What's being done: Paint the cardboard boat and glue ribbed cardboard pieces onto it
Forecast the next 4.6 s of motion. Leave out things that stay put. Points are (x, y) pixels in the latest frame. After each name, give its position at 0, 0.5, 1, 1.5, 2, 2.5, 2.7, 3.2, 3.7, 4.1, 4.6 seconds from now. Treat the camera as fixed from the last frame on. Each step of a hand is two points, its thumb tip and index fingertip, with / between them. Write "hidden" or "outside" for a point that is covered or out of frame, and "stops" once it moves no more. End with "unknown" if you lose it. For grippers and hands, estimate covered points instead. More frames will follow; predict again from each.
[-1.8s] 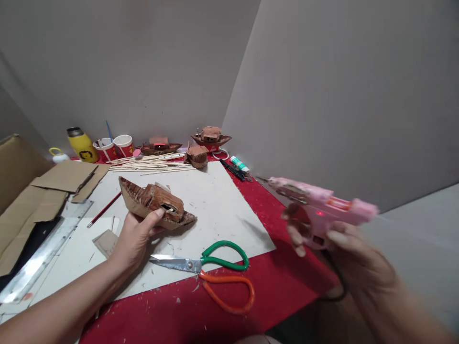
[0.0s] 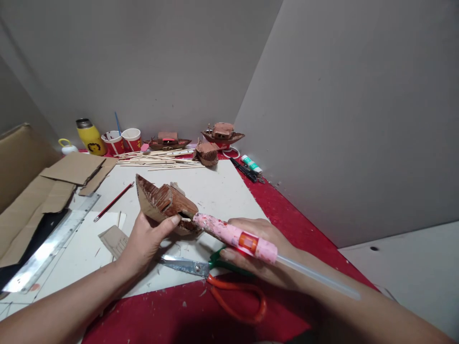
brown painted cardboard boat: (167, 205) (167, 205) (162, 201) (155, 197) (152, 195) (158, 201) (159, 202) (155, 199) (146, 196) (152, 199) (159, 205)
pink hot glue gun: (237, 238) (242, 240) (259, 215) (242, 228) (242, 228) (242, 228) (242, 228) (242, 228) (242, 228) (242, 228) hidden
small ribbed cardboard piece: hidden hidden (196, 230) (194, 232) (210, 219) (218, 214) (223, 207) (200, 206) (201, 203) (201, 199) (182, 215)
left hand: (179, 215)/(178, 201) (177, 214)/(174, 198) (166, 202)/(167, 197) (159, 198)/(159, 186) (155, 196)/(151, 182) (163, 207)/(160, 187) (167, 211)/(162, 190) (162, 205)/(158, 187) (156, 199)/(153, 185) (165, 205)/(158, 187) (174, 215)/(165, 197)
right hand: (220, 252)/(226, 251) (222, 252)/(233, 254) (255, 224)/(263, 225) (207, 236)/(202, 236) (213, 219)/(199, 205) (226, 225)/(218, 209) (228, 211)/(222, 205) (220, 196)/(215, 196) (201, 206)/(200, 212) (208, 203)/(204, 201) (205, 224)/(186, 219)

